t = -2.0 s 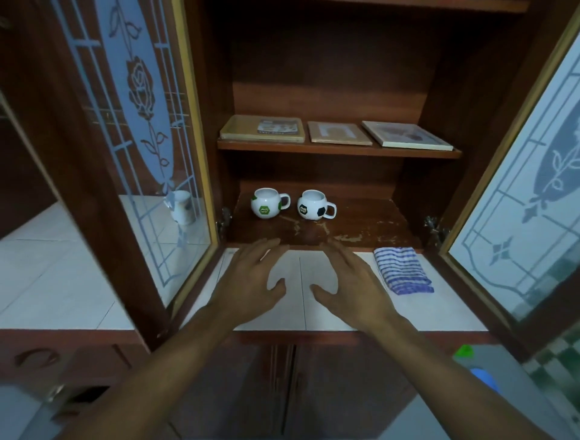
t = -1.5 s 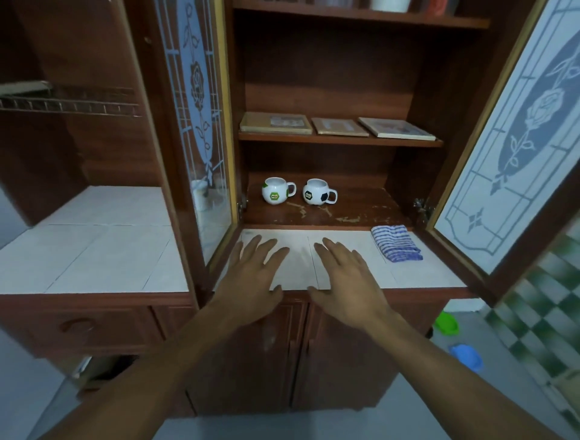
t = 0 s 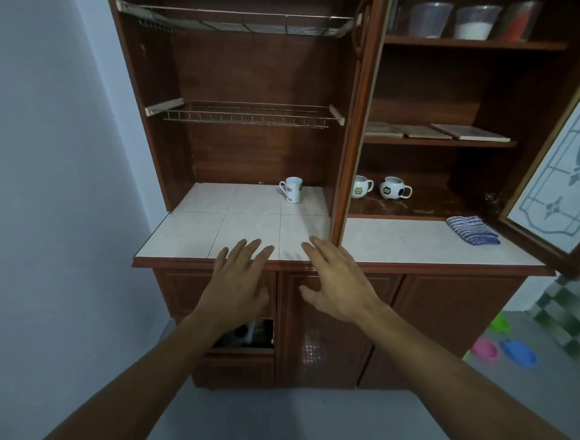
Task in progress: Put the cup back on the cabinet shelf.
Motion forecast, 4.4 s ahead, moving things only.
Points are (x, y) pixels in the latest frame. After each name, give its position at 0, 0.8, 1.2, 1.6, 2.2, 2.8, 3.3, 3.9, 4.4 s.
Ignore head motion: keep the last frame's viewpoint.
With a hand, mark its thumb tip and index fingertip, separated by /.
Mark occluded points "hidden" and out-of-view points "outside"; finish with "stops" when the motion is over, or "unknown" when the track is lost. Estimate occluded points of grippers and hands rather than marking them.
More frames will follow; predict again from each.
left hand: (265, 290)/(269, 248) (228, 248)/(232, 215) (229, 234)/(233, 206) (241, 220)/(246, 195) (256, 196)/(260, 174) (270, 183)/(276, 167) (290, 180)/(293, 168) (300, 181)/(303, 174) (302, 183)/(304, 177)
right hand: (298, 285)/(303, 238) (255, 240)/(264, 207) (257, 230)/(266, 200) (259, 218)/(269, 192) (269, 197)/(280, 174) (281, 187)/(294, 170) (284, 192)/(302, 177) (284, 194)/(299, 189) (288, 195)/(298, 191)

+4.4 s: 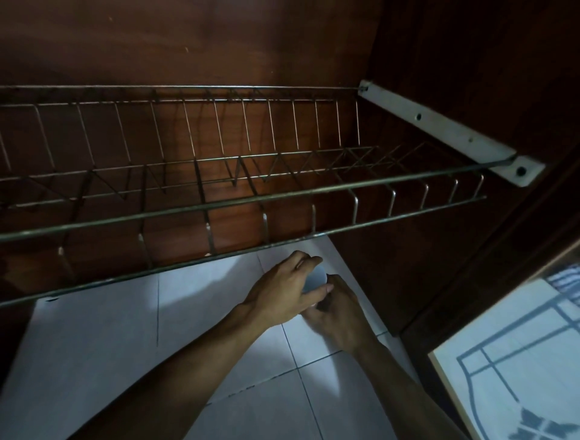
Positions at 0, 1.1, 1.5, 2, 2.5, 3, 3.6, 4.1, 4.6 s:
tall white printed mug: (314, 283) (316, 347) outside outside outside hidden hidden hidden outside
left hand: (330, 283)/(320, 254) (359, 363)/(332, 301) outside/(370, 379) outside unknown
right hand: (297, 306)/(308, 281) (294, 393)/(312, 338) outside/(343, 438) outside unknown

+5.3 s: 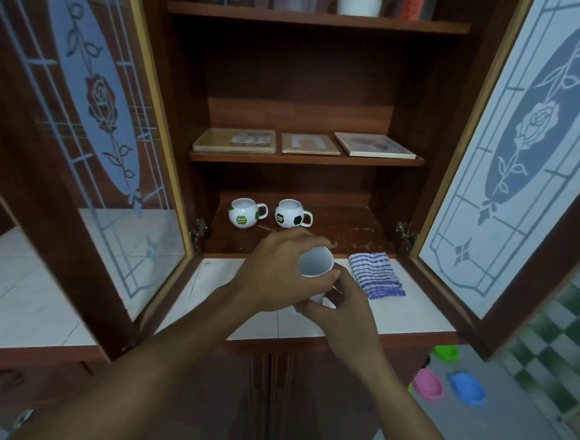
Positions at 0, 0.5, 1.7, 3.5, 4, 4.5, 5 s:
tall white printed mug: (314, 271) (344, 243) (353, 211) (352, 214) (351, 211) (345, 214) (345, 214)
left hand: (338, 270)/(329, 241) (366, 238)/(357, 216) (364, 207)/(360, 198) unknown
right hand: (293, 299)/(310, 266) (331, 263)/(343, 236) (342, 218)/(348, 208) (346, 224)/(347, 210) (351, 223)/(359, 206) (347, 228)/(353, 204) (347, 254)/(350, 222)

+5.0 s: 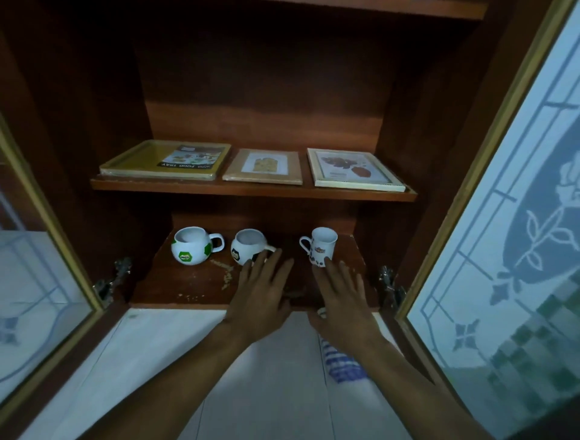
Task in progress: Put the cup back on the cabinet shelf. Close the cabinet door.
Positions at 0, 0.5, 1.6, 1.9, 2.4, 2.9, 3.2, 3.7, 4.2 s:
wooden cabinet door with rose-patterned glass: (27, 263) (27, 263) (27, 263) (27, 263) (27, 263) outside outside outside (121, 119)
left hand: (284, 307)/(287, 263) (254, 322)/(258, 269) unknown
right hand: (308, 319)/(316, 272) (276, 323)/(295, 269) unknown

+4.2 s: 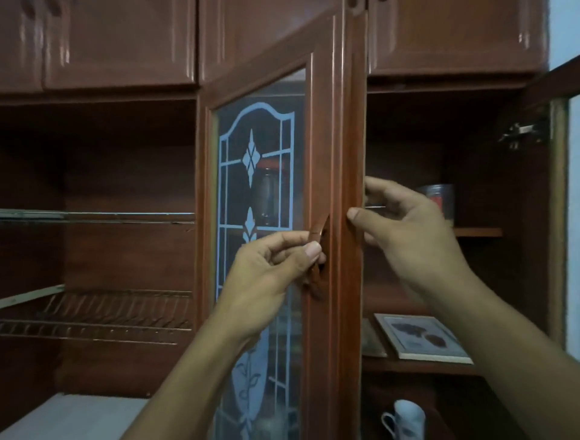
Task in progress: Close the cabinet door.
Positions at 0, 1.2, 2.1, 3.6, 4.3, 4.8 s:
wooden cabinet door with rose-patterned glass: (263, 313) (273, 290) stops
left hand: (317, 250)/(321, 241) (356, 238)/(353, 245) (349, 310)/(356, 312) outside outside outside
right hand: (350, 209)/(344, 178) (362, 216)/(361, 212) (416, 297)/(409, 296) outside outside outside

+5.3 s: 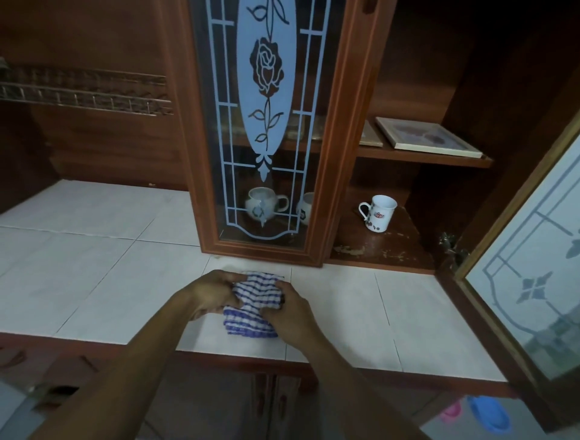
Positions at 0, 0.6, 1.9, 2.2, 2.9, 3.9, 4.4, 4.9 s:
wooden cabinet door with rose-patterned glass: (539, 254) (539, 254) (539, 254) outside outside (508, 85) (476, 76) (467, 88)

